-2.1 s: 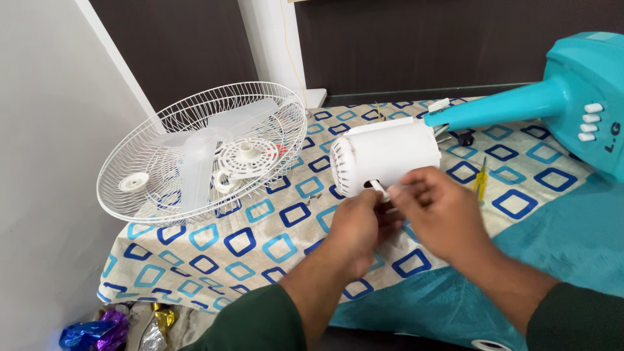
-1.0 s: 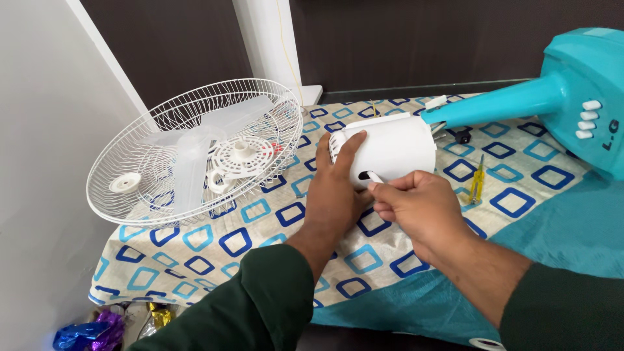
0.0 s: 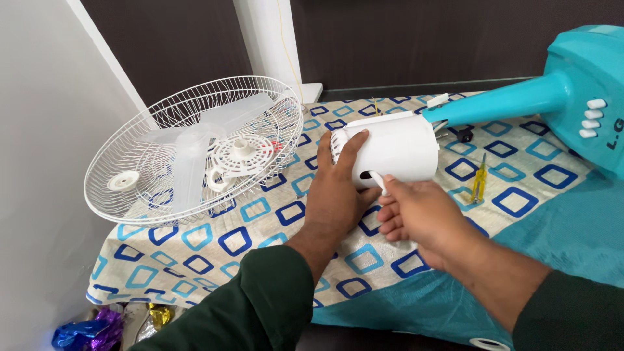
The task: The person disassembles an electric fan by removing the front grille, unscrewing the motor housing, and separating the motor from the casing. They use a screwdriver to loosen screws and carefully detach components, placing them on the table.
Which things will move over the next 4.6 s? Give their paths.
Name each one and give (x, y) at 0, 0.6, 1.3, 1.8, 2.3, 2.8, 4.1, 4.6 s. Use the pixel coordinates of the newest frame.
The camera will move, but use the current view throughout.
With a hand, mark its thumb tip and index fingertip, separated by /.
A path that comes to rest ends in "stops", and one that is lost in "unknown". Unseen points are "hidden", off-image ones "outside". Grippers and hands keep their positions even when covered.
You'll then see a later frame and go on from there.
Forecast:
right hand: (388, 179)/(382, 204) (391, 179)/(381, 203) (387, 183)/(392, 193) (370, 191)/(390, 196) (396, 176)/(375, 203) (392, 182)/(371, 202) (393, 174)/(370, 200) (387, 182)/(381, 204)

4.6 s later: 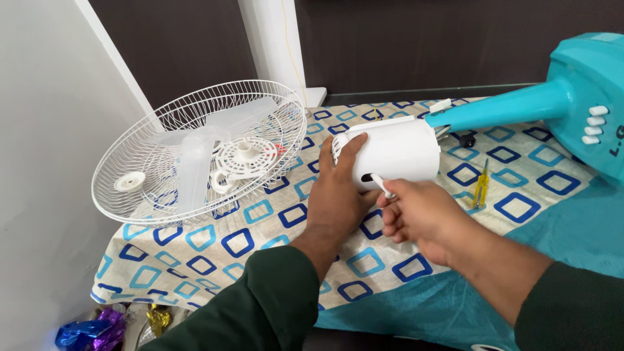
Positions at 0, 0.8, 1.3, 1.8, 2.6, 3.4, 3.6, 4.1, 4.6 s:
right hand: (389, 184)/(384, 206) (393, 181)/(377, 205) (384, 195)/(398, 200) (378, 201)/(388, 183) (380, 183)/(385, 197) (383, 175)/(376, 200) (385, 182)/(375, 202) (390, 186)/(381, 198) (376, 190)/(393, 200)

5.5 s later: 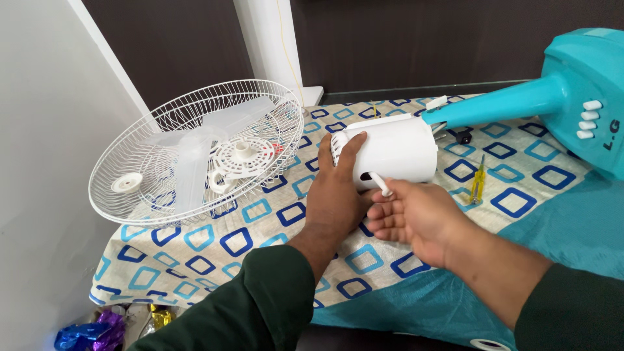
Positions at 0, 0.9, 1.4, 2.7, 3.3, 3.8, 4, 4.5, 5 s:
white plastic oscillation knob: (380, 183) (382, 185) (381, 182) (382, 182) (382, 189) (385, 189) (385, 188) (388, 196) (391, 197)
left hand: (379, 195)/(363, 134) (382, 196)/(364, 135) (382, 195)/(363, 135) (383, 196)/(362, 134) (363, 195)/(339, 132) (371, 181)/(386, 187) (375, 178)/(393, 184) (378, 183)/(391, 189) (381, 182)/(394, 189)
right hand: (394, 183)/(379, 203) (390, 187)/(377, 195) (383, 189)/(380, 204) (379, 196)/(396, 189) (390, 192)/(384, 211) (392, 190)/(390, 213) (393, 192)/(389, 208) (393, 188)/(391, 215) (394, 192)/(392, 203)

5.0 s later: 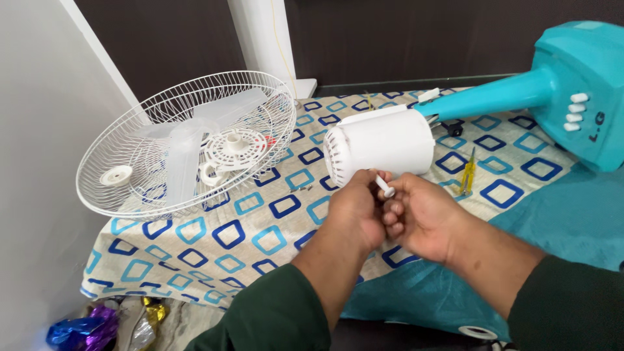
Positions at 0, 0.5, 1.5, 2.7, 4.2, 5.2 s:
right hand: (387, 182)/(386, 193) (377, 190)/(386, 203) (385, 189)/(377, 214) (392, 181)/(388, 212) (392, 174)/(383, 202) (389, 172)/(380, 193)

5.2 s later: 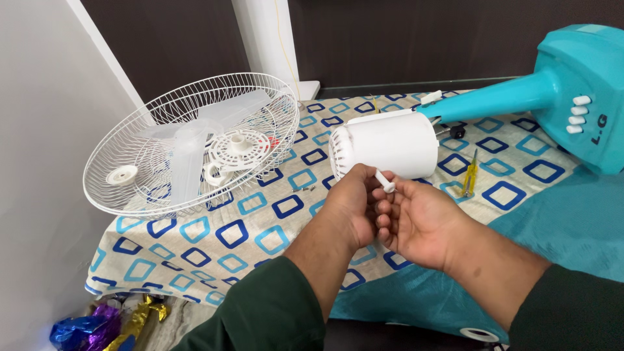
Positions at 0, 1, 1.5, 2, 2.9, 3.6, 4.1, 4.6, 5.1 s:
white plastic oscillation knob: (385, 182) (386, 180) (380, 171) (378, 170) (380, 172) (376, 168) (382, 173) (377, 171) (377, 169)
left hand: (374, 171)/(391, 177) (377, 172)/(378, 191) (363, 172)/(332, 143) stops
right hand: (388, 174)/(379, 195) (392, 174)/(381, 194) (375, 178)/(388, 186) (382, 182)/(396, 188) (378, 187)/(388, 173) (376, 168)/(372, 182) (394, 176)/(384, 181) (384, 167)/(380, 187) (375, 170)/(378, 188)

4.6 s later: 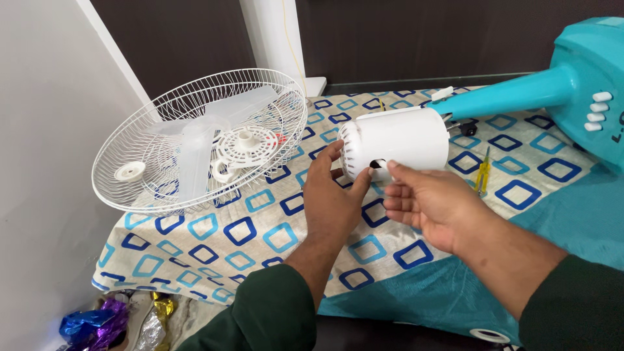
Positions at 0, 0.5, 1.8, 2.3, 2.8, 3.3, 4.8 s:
white plastic oscillation knob: (387, 168) (387, 166) (395, 173) (396, 172) (393, 168) (406, 162) (269, 203)
left hand: (372, 171)/(339, 142) (372, 171)/(339, 143) (375, 171)/(342, 142) (375, 173)/(343, 142) (373, 172)/(341, 142) (367, 169)/(339, 141) (251, 239)/(242, 229)
right hand: (394, 164)/(389, 185) (385, 167)/(388, 185) (408, 173)/(394, 192) (408, 179)/(408, 188) (389, 175)/(399, 173) (419, 153)/(404, 161) (283, 219)/(277, 199)

